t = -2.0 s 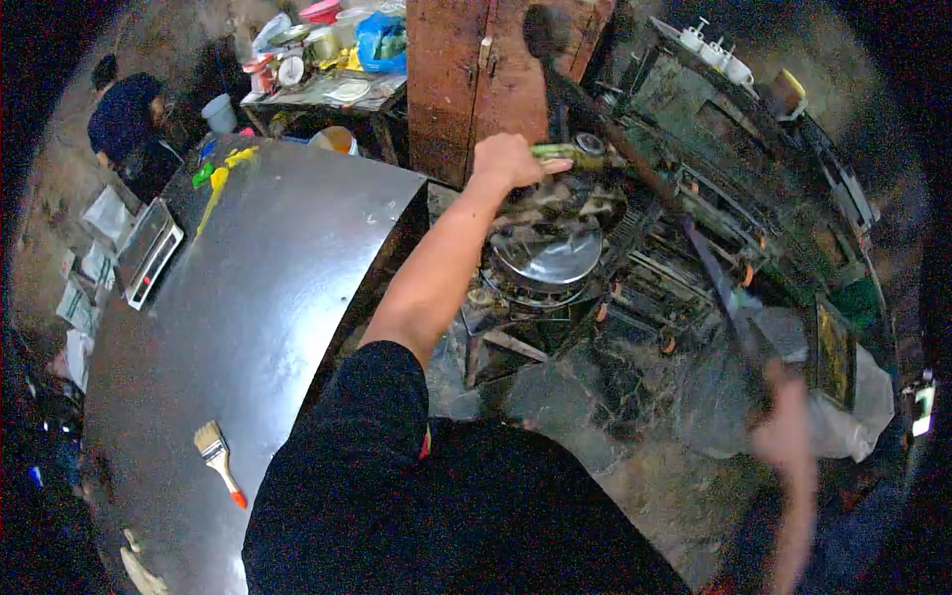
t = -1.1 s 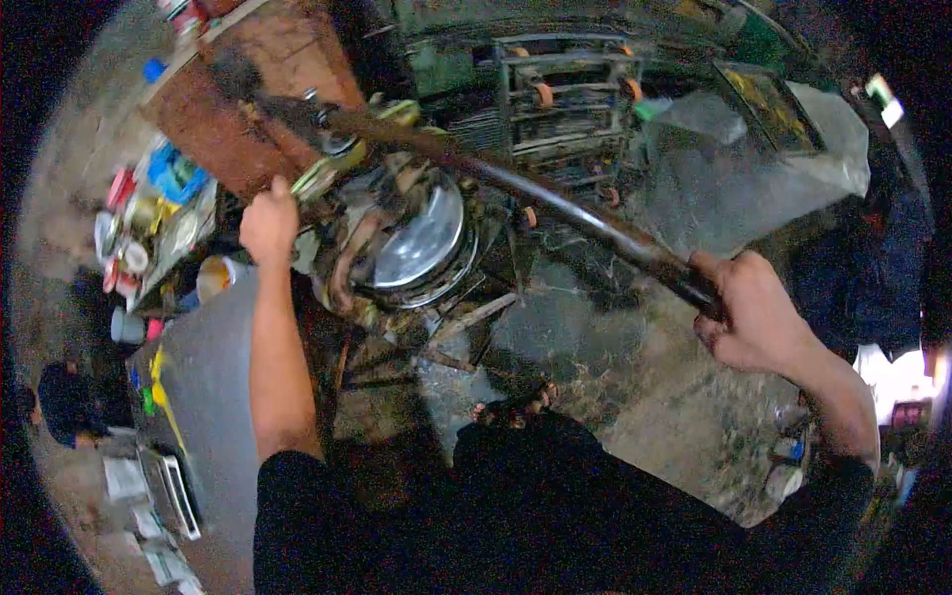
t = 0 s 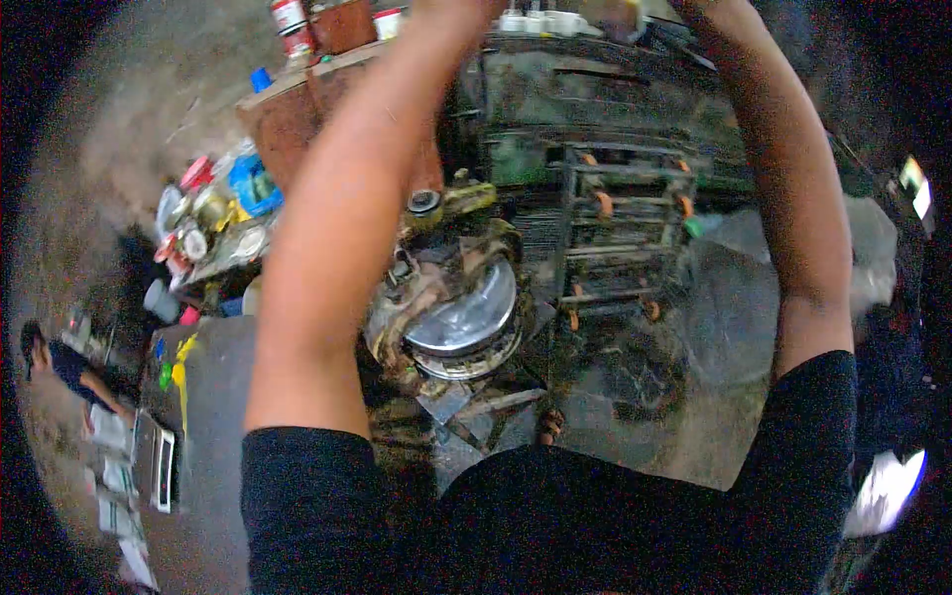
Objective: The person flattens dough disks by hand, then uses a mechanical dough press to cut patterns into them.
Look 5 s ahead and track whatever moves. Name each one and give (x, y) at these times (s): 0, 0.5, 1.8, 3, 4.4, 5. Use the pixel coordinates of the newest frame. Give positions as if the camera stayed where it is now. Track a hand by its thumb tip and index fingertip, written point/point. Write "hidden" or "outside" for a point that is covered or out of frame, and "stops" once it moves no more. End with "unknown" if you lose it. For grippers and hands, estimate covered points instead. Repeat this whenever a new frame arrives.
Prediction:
round metal pan with handle: hidden hidden (508, 410) (565, 486) outside outside
round dough disk: hidden hidden (507, 413) (530, 500) hidden hidden

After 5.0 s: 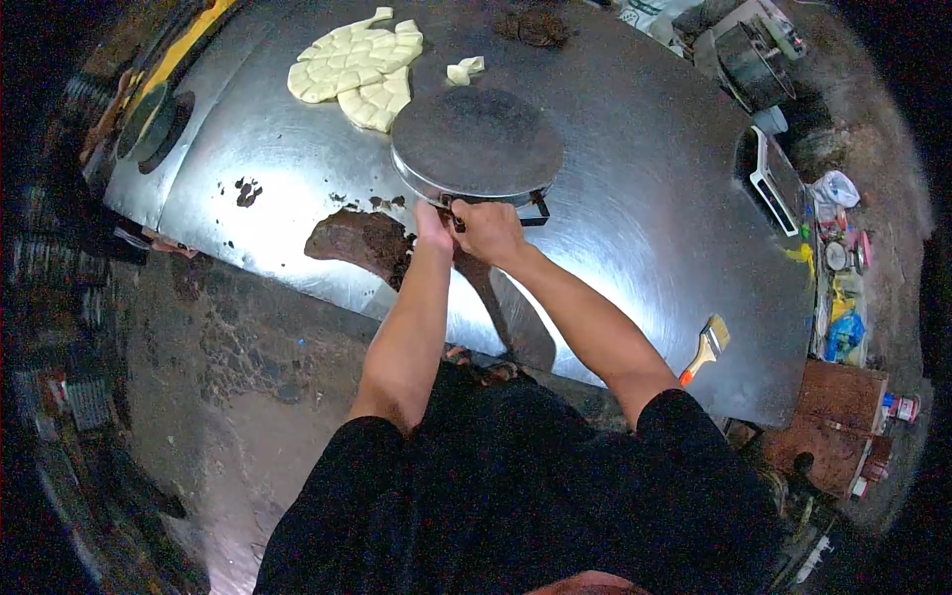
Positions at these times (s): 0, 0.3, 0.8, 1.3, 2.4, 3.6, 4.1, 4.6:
round metal pan with handle: (476, 149) (493, 113) (640, 225) (607, 268) (620, 310) (600, 305) stops
round dough disk: hidden (464, 155) (492, 157) stops
round dough disk: hidden hidden hidden (808, 89) (808, 89) (808, 89) (714, 350) (717, 427)
brush with orange-tipped handle: (707, 347) (707, 347) (707, 347) (712, 354) (665, 294) (767, 382) (753, 358) (753, 358)
left hand: (429, 183)/(445, 177) (451, 182)/(457, 182) (482, 232)/(483, 231) (555, 269)/(543, 246) (568, 315)/(555, 305) (671, 295)/(667, 287) (722, 336)/(718, 313) (726, 479)/(724, 459)
right hand: (450, 223)/(463, 216) (506, 142)/(534, 143) (692, 283)/(673, 287) (694, 369)/(697, 355) (659, 308)/(661, 301) (770, 390)/(777, 382) (742, 379)/(733, 368) (717, 429)/(705, 421)

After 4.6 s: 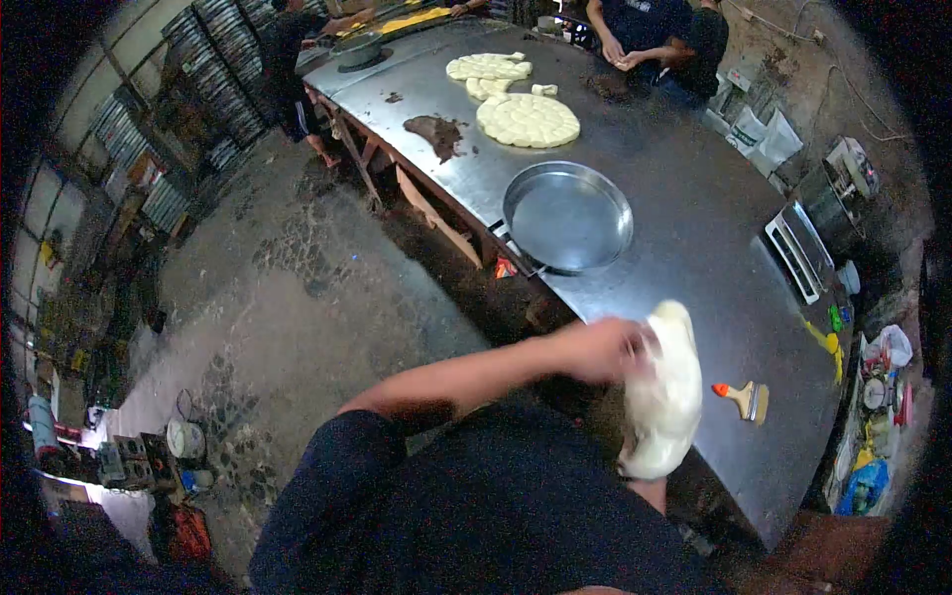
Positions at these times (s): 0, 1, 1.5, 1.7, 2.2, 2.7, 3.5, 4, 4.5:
round dough disk: (662, 390) (601, 270) (567, 215) (561, 215) (566, 209) (563, 219) stops
left hand: (638, 366)/(641, 346) (417, 186)/(441, 198) (531, 194)/(529, 184) (544, 262)/(556, 223) (552, 265)/(554, 229) (541, 223)/(535, 194) (566, 201)/(573, 181) (545, 203)/(546, 181) (544, 208)/(544, 187)
right hand: (664, 406)/(651, 393) (622, 225)/(615, 216) (544, 226)/(540, 202) (580, 209)/(585, 192) (565, 234)/(587, 216) (589, 210)/(604, 187) (583, 203)/(590, 183) (571, 211)/(579, 188) (564, 213)/(575, 192)

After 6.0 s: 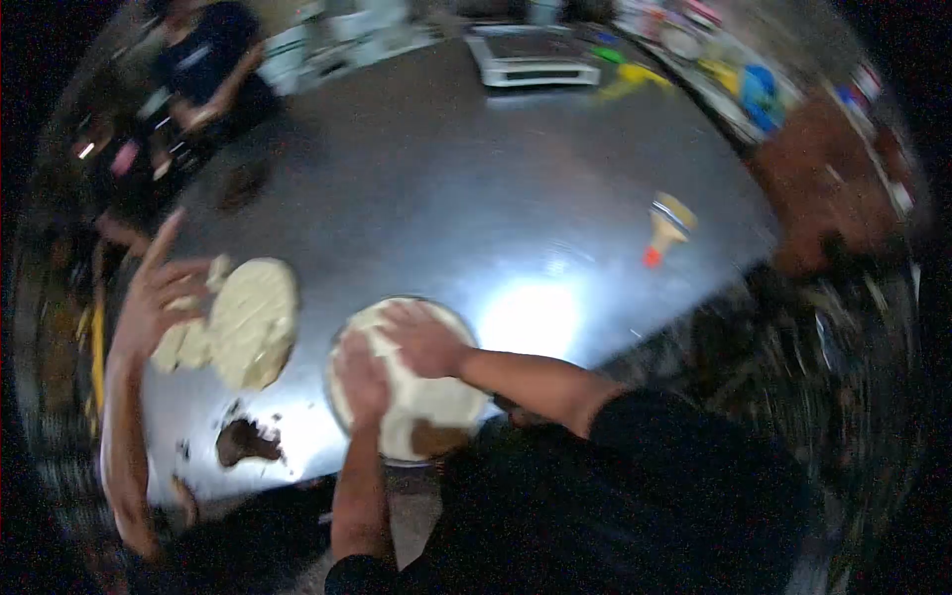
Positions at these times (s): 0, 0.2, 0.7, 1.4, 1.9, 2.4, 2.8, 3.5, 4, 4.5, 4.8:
round metal pan with handle: (408, 379) (408, 379) (408, 379) (408, 379) (408, 379) (408, 379) (408, 379) (408, 383) (467, 403) (658, 439) (716, 409)
round dough disk: (408, 379) (407, 378) (409, 383) (404, 386) (401, 389) (400, 392) (403, 402) (411, 401) (472, 418) (669, 449) (730, 416)
left hand: (382, 358)/(362, 332) (375, 359)/(357, 334) (422, 381)/(396, 359) (417, 399)/(389, 382) (418, 389)/(387, 368) (380, 399)/(345, 391) (425, 431)/(409, 418) unknown
right hand: (404, 350)/(383, 323) (401, 354)/(380, 327) (415, 369)/(392, 342) (413, 374)/(390, 359) (414, 353)/(384, 334) (403, 404)/(373, 377) (500, 353)/(507, 358) (486, 420)/(489, 422) (553, 422)/(558, 422) (708, 467)/(709, 468) (759, 451)/(760, 458)

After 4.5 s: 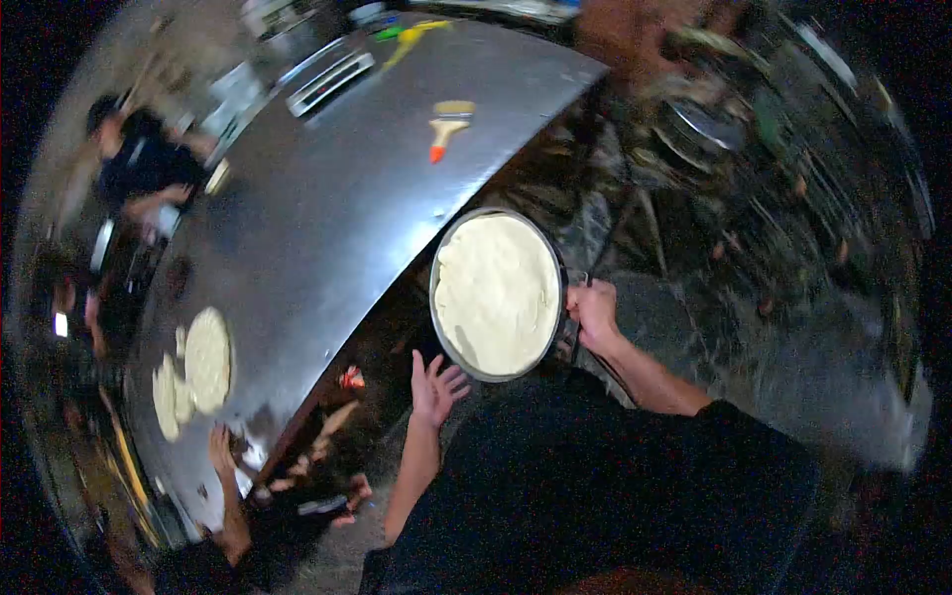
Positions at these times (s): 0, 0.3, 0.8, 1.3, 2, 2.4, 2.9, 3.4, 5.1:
round metal pan with handle: (498, 295) (596, 252) (685, 208) (691, 167) hidden hidden hidden hidden hidden
round dough disk: (497, 295) (606, 248) (690, 199) hidden hidden hidden hidden hidden hidden
long metal dough press lever: hidden hidden hidden outside outside (793, 34) (780, 110) (783, 127) hidden
left hand: (415, 352)/(444, 356) (545, 253)/(553, 267) (640, 181)/(634, 183) (707, 48)/(682, 35) (699, 49)/(690, 40) (707, 58)/(685, 43) (697, 29)/(669, 31) (684, 32)/(663, 32) unknown
right hand: (570, 300)/(570, 299) (667, 269)/(670, 275) (735, 239)/(737, 246) (689, 194)/(684, 195) unknown

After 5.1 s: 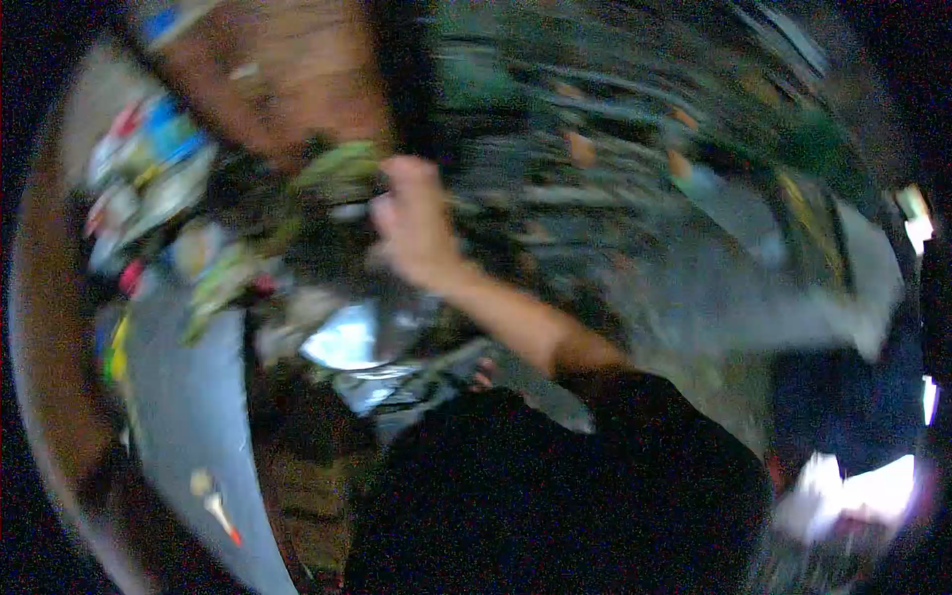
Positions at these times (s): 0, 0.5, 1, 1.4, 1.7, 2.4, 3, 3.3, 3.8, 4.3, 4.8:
round metal pan with handle: hidden (407, 362) (463, 339) (520, 309) (515, 306) (594, 364) (605, 366) (629, 354) (556, 323) (396, 419) (399, 338)
round dough disk: hidden hidden (467, 342) (521, 310) (524, 310) (606, 362) (619, 366) (647, 357) (579, 337) (501, 379) (438, 410)
right hand: (389, 203)/(390, 166) (465, 326)/(443, 350) (527, 286)/(522, 304) (570, 248)/(566, 263) (544, 215)/(549, 228) (580, 229)/(578, 238) (643, 233)/(636, 235) (685, 224)/(675, 230) (605, 282)/(593, 270) (466, 400)/(457, 371) (496, 341)/(478, 323)

